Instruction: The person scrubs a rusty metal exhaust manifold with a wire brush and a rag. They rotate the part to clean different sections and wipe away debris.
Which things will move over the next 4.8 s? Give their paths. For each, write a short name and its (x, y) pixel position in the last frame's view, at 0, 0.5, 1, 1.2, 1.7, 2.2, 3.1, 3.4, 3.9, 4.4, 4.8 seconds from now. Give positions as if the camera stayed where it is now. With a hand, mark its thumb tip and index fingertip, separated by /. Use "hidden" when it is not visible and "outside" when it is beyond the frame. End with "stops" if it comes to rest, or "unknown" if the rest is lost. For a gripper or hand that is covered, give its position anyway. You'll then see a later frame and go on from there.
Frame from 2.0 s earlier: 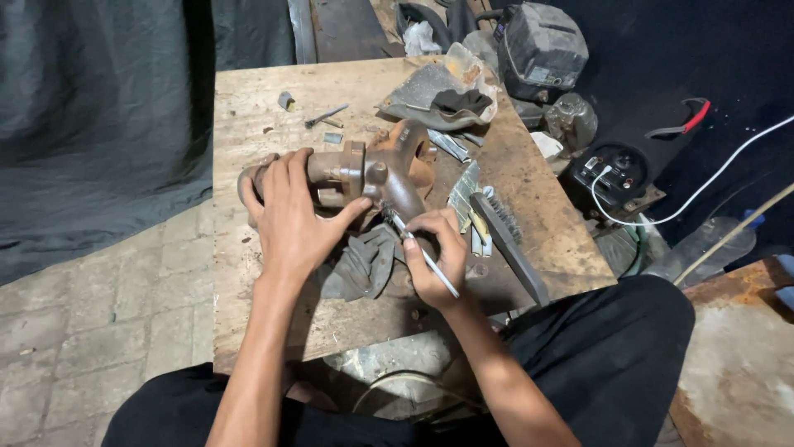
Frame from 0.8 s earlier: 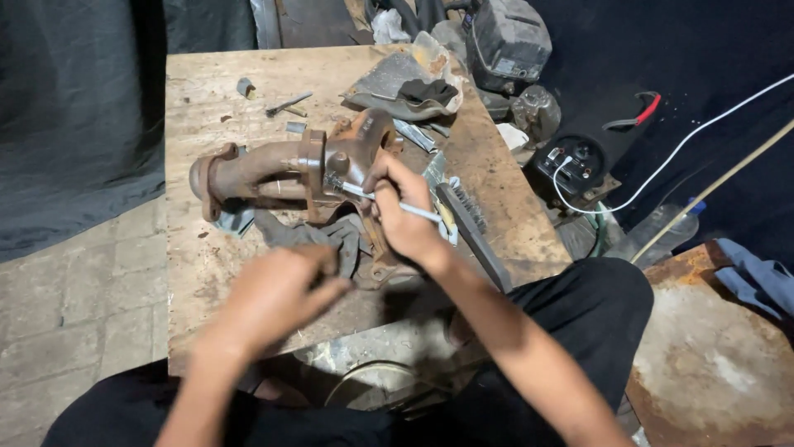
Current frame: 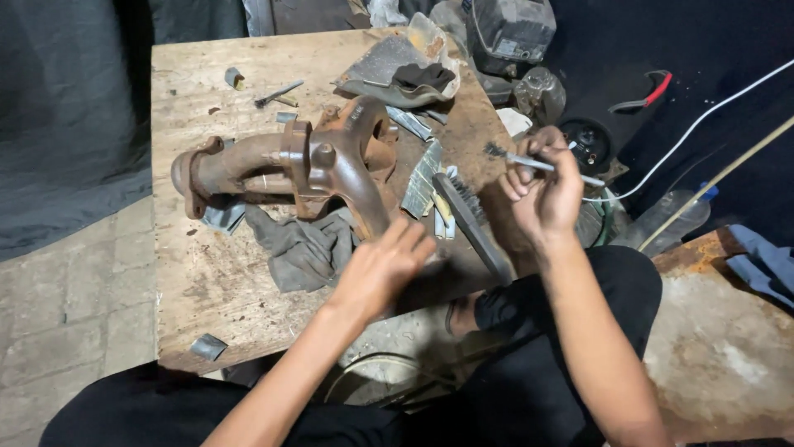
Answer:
small wire brush with thin silver handle: (546, 166) (501, 194) (463, 224) (435, 260) (355, 218) (371, 203) (375, 201) (370, 194) (370, 188) (365, 194) (367, 196)
left hand: (414, 251)/(425, 251) (306, 226)/(322, 213) (218, 232)/(212, 184) (268, 223)/(261, 179) (333, 218)/(263, 141) (339, 215)/(266, 135) (335, 209)/(270, 134) (332, 197)/(271, 135) (329, 189)/(275, 136) (328, 205)/(275, 138) (321, 191)/(274, 137)
right hand: (546, 147)/(539, 145) (494, 176)/(480, 168) (449, 217)/(438, 217) (412, 241)/(411, 254) (335, 191)/(333, 197) (355, 180)/(344, 189) (354, 173)/(341, 191) (356, 165)/(344, 189) (351, 157)/(346, 182) (338, 166)/(338, 196) (345, 162)/(345, 196)

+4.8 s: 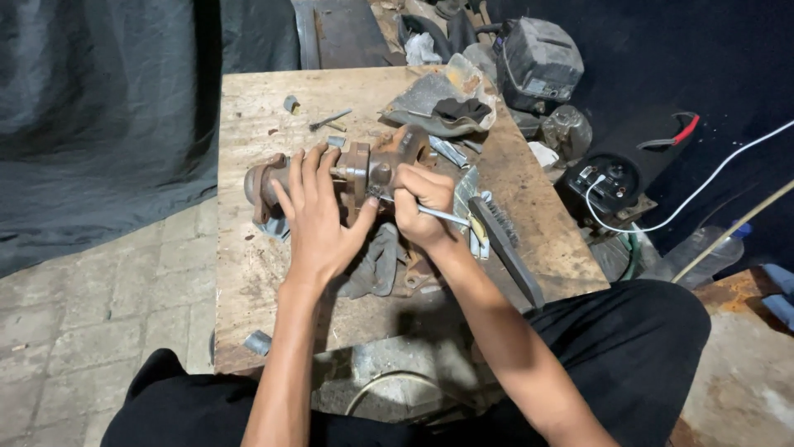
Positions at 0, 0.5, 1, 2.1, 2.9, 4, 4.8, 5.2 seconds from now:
left hand: (376, 202)/(339, 152) (391, 229)/(340, 151) (398, 217)/(336, 154) (398, 215)/(341, 153) (394, 204)/(340, 156) (403, 204)/(340, 153) (398, 195)/(335, 155) (396, 207)/(334, 157)
right hand: (402, 176)/(401, 206) (405, 177)/(400, 202) (397, 184)/(392, 210) (426, 176)/(412, 175) (398, 182)/(392, 203) (396, 180)/(385, 202) (396, 178)/(385, 189) (385, 183)/(379, 201)

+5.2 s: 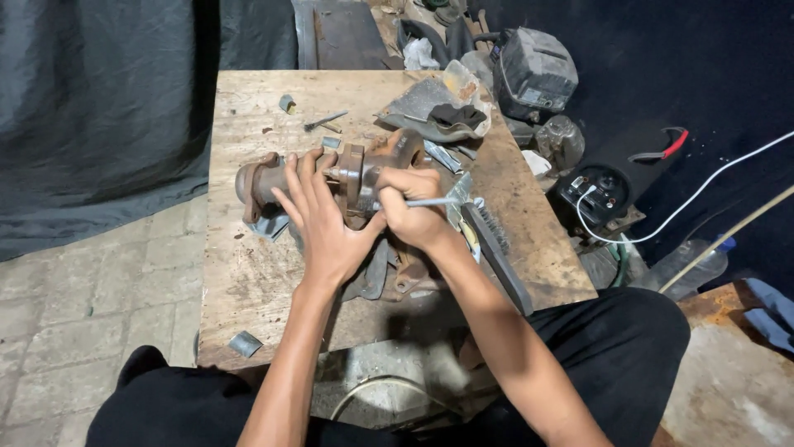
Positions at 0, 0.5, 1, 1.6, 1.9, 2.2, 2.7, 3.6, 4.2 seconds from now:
left hand: (397, 209)/(336, 157) (387, 190)/(339, 156) (392, 202)/(341, 157) (391, 202)/(341, 159) (387, 191)/(337, 158) (384, 199)/(340, 158) (391, 190)/(340, 155) (390, 206)/(344, 159) (389, 211)/(344, 157)
right hand: (386, 184)/(380, 202) (397, 160)/(382, 178) (392, 173)/(390, 198) (390, 172)/(384, 196) (395, 170)/(381, 188) (391, 176)/(385, 197) (394, 173)/(387, 194) (393, 180)/(394, 203) (390, 185)/(390, 205)

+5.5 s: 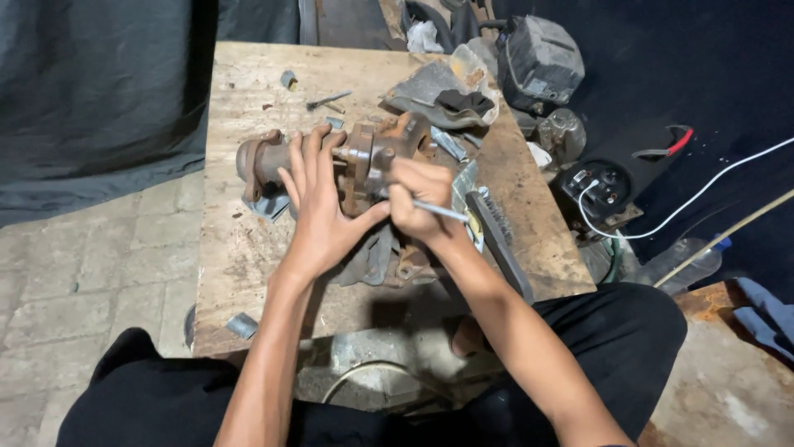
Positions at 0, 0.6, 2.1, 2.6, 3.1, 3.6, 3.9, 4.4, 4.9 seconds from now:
left hand: (390, 207)/(346, 135) (386, 190)/(341, 140) (395, 196)/(352, 139) (395, 200)/(349, 142) (393, 201)/(350, 138) (394, 204)/(349, 139) (393, 206)/(352, 139) (395, 210)/(351, 140) (385, 200)/(349, 138)
right hand: (398, 177)/(393, 200) (391, 170)/(385, 188) (397, 168)/(394, 195) (392, 170)/(386, 195) (393, 169)/(392, 195) (391, 170)/(387, 194) (402, 160)/(395, 183) (400, 161)/(394, 183) (395, 168)/(393, 196)

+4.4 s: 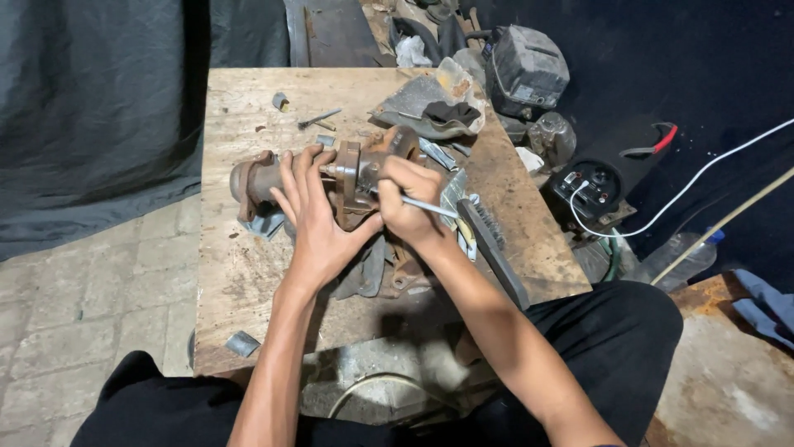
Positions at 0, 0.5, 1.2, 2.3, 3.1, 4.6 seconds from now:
small wire brush with thin silver handle: (409, 201) (407, 208) (451, 186) (444, 207) (411, 205) (417, 216)
left hand: (384, 221)/(337, 154) (373, 212)/(336, 153) (342, 171)/(327, 161) (324, 131)/(321, 157) (330, 135)/(320, 157) (322, 131)/(321, 159)
right hand: (387, 173)/(381, 195) (381, 180)/(380, 208) (436, 159)/(430, 169) (445, 175)/(428, 192) (394, 174)/(385, 190) (409, 187)/(392, 200)

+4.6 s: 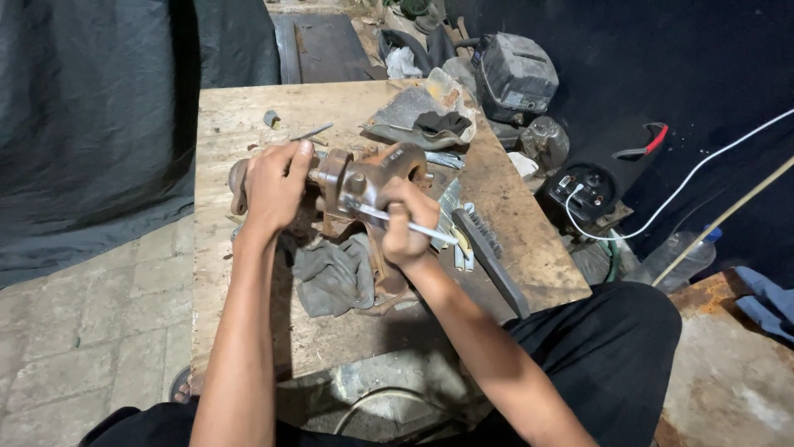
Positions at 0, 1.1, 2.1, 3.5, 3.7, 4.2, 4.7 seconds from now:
small wire brush with thin silver handle: (401, 222) (495, 288) (478, 293) (472, 305) (467, 303) stops
crumpled grey rag: (334, 276) (334, 276) (333, 236) (359, 234) (346, 220) (345, 223) (332, 226)
left hand: (303, 144)/(305, 171) (307, 261)/(304, 256) (301, 184)/(306, 194) (350, 222)/(345, 196) (358, 229)/(344, 202) (349, 232)/(338, 199) (350, 247)/(340, 201)
right hand: (391, 194)/(375, 208) (487, 264)/(461, 286) (463, 273)/(452, 296) (452, 287)/(455, 309) (450, 283)/(446, 307) (447, 288)/(448, 308) (446, 284)/(452, 312)

